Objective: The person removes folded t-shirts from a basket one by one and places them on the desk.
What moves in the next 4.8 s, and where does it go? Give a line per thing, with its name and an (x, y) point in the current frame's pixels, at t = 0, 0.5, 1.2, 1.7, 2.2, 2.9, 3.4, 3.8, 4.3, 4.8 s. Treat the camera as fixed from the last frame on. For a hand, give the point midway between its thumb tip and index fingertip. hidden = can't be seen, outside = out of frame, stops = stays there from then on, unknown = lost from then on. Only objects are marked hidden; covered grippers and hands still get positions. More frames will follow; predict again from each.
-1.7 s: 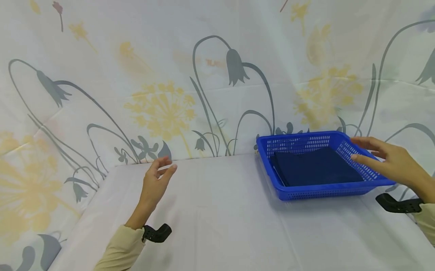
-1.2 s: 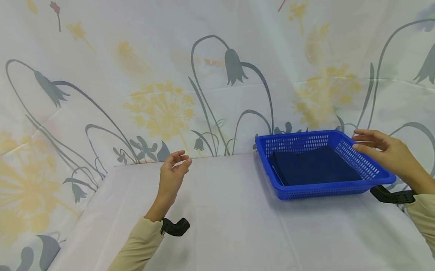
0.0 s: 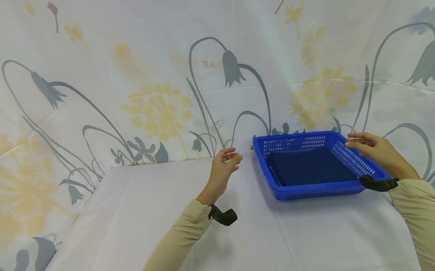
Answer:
left hand: (241, 153) (259, 150) (277, 151) (285, 152) (289, 156) (288, 161) (288, 164) (291, 162) (296, 164) (295, 166)
right hand: (346, 141) (345, 145) (340, 149) (339, 153) (342, 152) (340, 157) (338, 159) (338, 161) (336, 159) (336, 158)

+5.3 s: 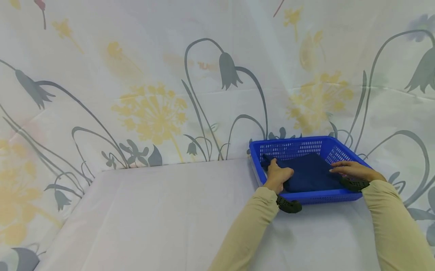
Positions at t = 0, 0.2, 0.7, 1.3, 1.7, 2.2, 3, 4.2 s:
folded navy blue t-shirt: (309, 173) (308, 173) (308, 173) (310, 172) (313, 166) (313, 161) (309, 152) (291, 157)
left hand: (284, 166) (284, 167) (288, 167) (288, 163) (289, 154) (289, 149) (282, 143) (257, 146)
right hand: (333, 168) (332, 170) (321, 166) (323, 163) (326, 154) (328, 148) (332, 137) (321, 142)

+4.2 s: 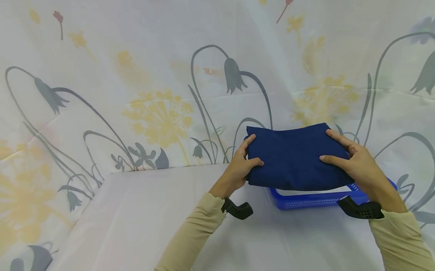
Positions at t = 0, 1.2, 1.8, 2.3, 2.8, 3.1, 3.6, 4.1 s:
folded navy blue t-shirt: (296, 158) (249, 169) (225, 177) (209, 183) (199, 185) (197, 184) (199, 183) (200, 188)
left hand: (262, 148) (215, 160) (195, 168) (181, 172) (174, 176) (175, 175) (179, 175) (178, 184)
right hand: (326, 144) (280, 154) (258, 164) (239, 172) (227, 176) (224, 175) (224, 175) (227, 182)

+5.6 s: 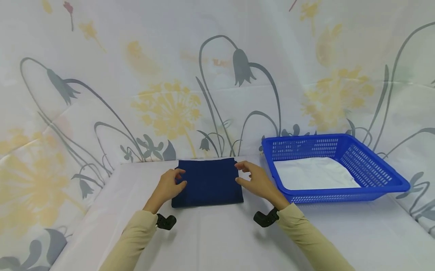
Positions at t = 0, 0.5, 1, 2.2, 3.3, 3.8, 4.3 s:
left hand: (188, 176) (196, 173) (213, 168) (256, 148) (284, 147) (293, 151) (299, 153)
right hand: (237, 172) (245, 172) (268, 165) (328, 141) (351, 138) (347, 146) (342, 149)

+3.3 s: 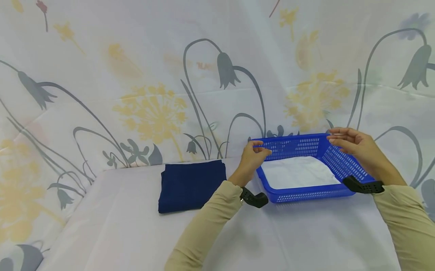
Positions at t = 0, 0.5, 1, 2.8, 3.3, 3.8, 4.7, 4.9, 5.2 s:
folded white t-shirt: (298, 172) (298, 172) (298, 172) hidden (301, 172) (303, 172) (304, 167) (306, 163) (305, 157)
left hand: (269, 147) (278, 151) (283, 153) unknown
right hand: (330, 137) (327, 145) (322, 148) unknown

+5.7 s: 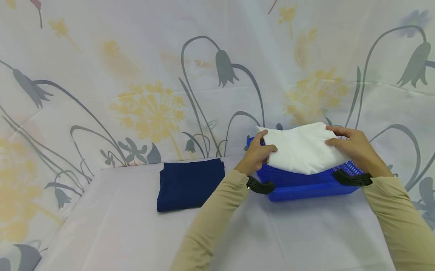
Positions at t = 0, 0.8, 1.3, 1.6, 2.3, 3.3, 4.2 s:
folded white t-shirt: (302, 149) (287, 154) (272, 168) (259, 174) (229, 198) (200, 227) hidden
left hand: (274, 139) (254, 143) (237, 154) (224, 161) (196, 186) (170, 214) unknown
right hand: (325, 133) (318, 141) (306, 156) (295, 165) (265, 189) (234, 214) unknown

